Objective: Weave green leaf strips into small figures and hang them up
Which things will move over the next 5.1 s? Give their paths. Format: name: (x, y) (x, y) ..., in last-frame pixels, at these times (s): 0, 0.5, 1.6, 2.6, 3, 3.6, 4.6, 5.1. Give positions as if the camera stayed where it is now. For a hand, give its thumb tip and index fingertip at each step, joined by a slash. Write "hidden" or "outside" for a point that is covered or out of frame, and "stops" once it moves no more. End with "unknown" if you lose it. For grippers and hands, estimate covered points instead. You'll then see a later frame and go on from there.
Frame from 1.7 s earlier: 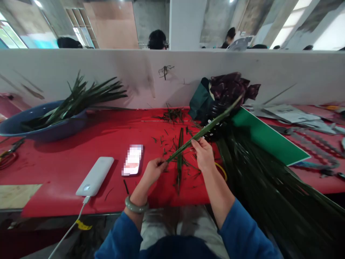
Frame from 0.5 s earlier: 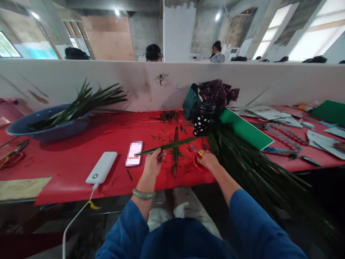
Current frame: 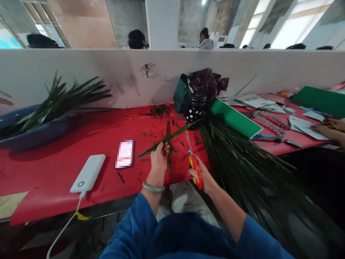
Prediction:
green leaf strip: (167, 140) (170, 146) (171, 143) (160, 141) (160, 137) (160, 134) (168, 138) (179, 145)
red and yellow scissors: (194, 165) hidden (194, 144) (193, 149) (200, 143) (193, 167) (194, 168) (196, 167)
left hand: (163, 144)/(163, 144) (171, 145)/(172, 147) (176, 147)/(177, 150) (165, 145)/(165, 146) (164, 140)/(164, 141) (165, 137)/(164, 138) (174, 143)/(173, 145) (185, 149)/(184, 153)

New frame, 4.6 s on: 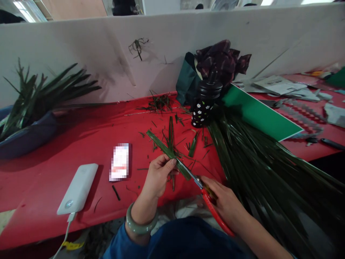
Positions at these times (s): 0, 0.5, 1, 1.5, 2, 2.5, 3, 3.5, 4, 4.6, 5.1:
green leaf strip: (169, 153) (185, 163) (193, 169) (197, 171) (193, 172) (203, 180) (207, 183) (191, 174) (181, 165) (161, 155) (154, 155)
red and yellow scissors: (206, 194) (208, 191) (215, 196) (216, 196) (212, 197) (216, 195) (229, 190) (215, 197) (215, 190) (213, 184) (212, 164)
left hand: (177, 161)/(176, 163) (193, 171)/(192, 174) (199, 177)/(199, 180) (203, 177)/(202, 177) (189, 164)/(187, 166) (200, 171)/(197, 173) (202, 171)/(201, 172) (186, 167)/(186, 167) (192, 175)/(193, 176) (170, 162)/(169, 163) (163, 162)/(162, 162)
right hand: (199, 201)/(197, 178) (203, 199)/(201, 176) (209, 203)/(205, 181) (209, 203)/(205, 182) (206, 205)/(204, 181) (209, 203)/(206, 182) (223, 190)/(217, 176) (210, 189)/(204, 183) (201, 187)/(204, 172) (209, 188)/(210, 169) (208, 170)/(213, 157)

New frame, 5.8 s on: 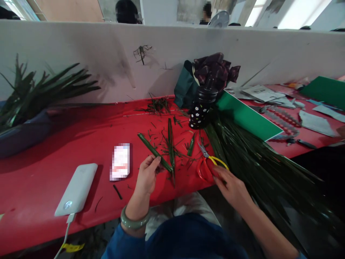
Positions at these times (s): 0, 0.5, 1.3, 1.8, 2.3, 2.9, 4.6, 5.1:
green leaf strip: (155, 153) (163, 159) (170, 164) (179, 165) (179, 167) (180, 167) (153, 168) (147, 164)
left hand: (160, 158)/(160, 160) (171, 166)/(171, 168) (176, 168)/(177, 175) (187, 176)/(188, 175) (178, 171)/(184, 177) (183, 175)/(189, 180) (158, 178)/(159, 182) (152, 171)/(154, 175)
right hand: (216, 180)/(212, 172) (179, 176)/(176, 167) (182, 172)/(178, 173) (183, 166)/(185, 170) (184, 170)/(185, 174) (185, 173)/(188, 176) unknown

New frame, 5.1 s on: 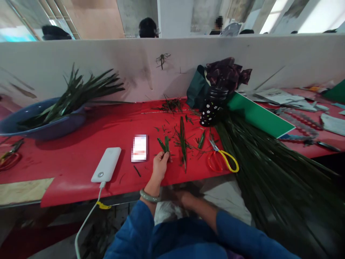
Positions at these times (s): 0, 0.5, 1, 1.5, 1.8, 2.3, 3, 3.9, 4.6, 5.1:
green leaf strip: (164, 147) (165, 147) (167, 147) (168, 149) (167, 148) (184, 142) (188, 126) (181, 115) (180, 117) (176, 123)
long folded leaf strip with stem: (183, 144) (183, 144) (183, 144) (183, 144) (183, 144) (183, 144) (182, 137) (175, 120) (171, 120) (169, 127)
left hand: (169, 153)/(169, 157) (168, 154)/(170, 158) (171, 155)/(171, 159) (171, 155)/(171, 159) (171, 155)/(172, 158) (186, 150)/(186, 154) (183, 140)/(182, 141) (176, 127)/(175, 127) (172, 125)/(173, 127) (172, 126)/(171, 127)

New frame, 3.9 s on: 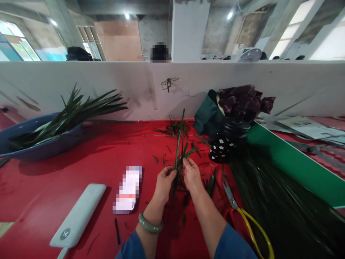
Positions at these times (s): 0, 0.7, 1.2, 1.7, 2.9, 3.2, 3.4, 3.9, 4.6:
green leaf strip: (185, 155) (183, 156) (178, 161) (176, 159) (171, 166) (170, 166) (169, 167) (165, 169) (168, 171)
long folded leaf strip with stem: (177, 153) (172, 153) (169, 162) (170, 160) (172, 169) (172, 169) (172, 171) (173, 169) (181, 167)
left hand: (176, 171)/(176, 168) (172, 168)/(173, 168) (171, 168)/(171, 166) (170, 168)/(171, 168) (175, 174)/(176, 172) (175, 174)/(176, 171) (174, 171)/(176, 172) (171, 168)/(175, 173) (175, 172)/(179, 175)
right hand: (184, 159)/(183, 161) (182, 161)/(179, 162) (182, 164)/(182, 171) (179, 165)/(177, 167) (178, 169)/(175, 169) (178, 169)/(175, 166) (177, 169)/(173, 168) (177, 167)/(178, 167) (177, 167)/(174, 169)

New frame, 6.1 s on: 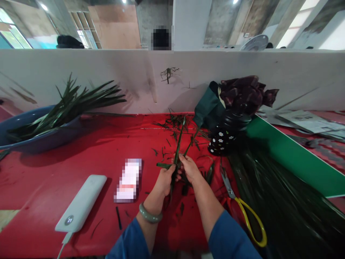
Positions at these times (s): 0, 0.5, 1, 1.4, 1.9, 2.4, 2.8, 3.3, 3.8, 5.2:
long folded leaf strip with stem: (176, 159) (177, 160) (174, 158) (169, 158) (171, 156) (170, 155) (170, 155) (171, 155) (171, 155) (169, 153)
small woven leaf figure: hidden hidden (176, 123) (176, 123) (189, 101) (174, 53) (167, 59) (170, 66) (169, 65) (165, 63)
left hand: (177, 164)/(179, 167) (177, 165)/(179, 170) (175, 164)/(178, 169) (171, 163)/(175, 168) (172, 162)/(176, 169) (172, 162)/(177, 168) (172, 161)/(177, 168) stops
right hand: (180, 155)/(175, 158) (181, 155)/(179, 153) (186, 142)/(184, 139) (175, 141)/(179, 140) (187, 110)/(185, 112) (183, 67)/(184, 69) (179, 61)/(180, 63) (181, 66)/(181, 67) (182, 66)/(182, 65) (186, 65)/(188, 56)

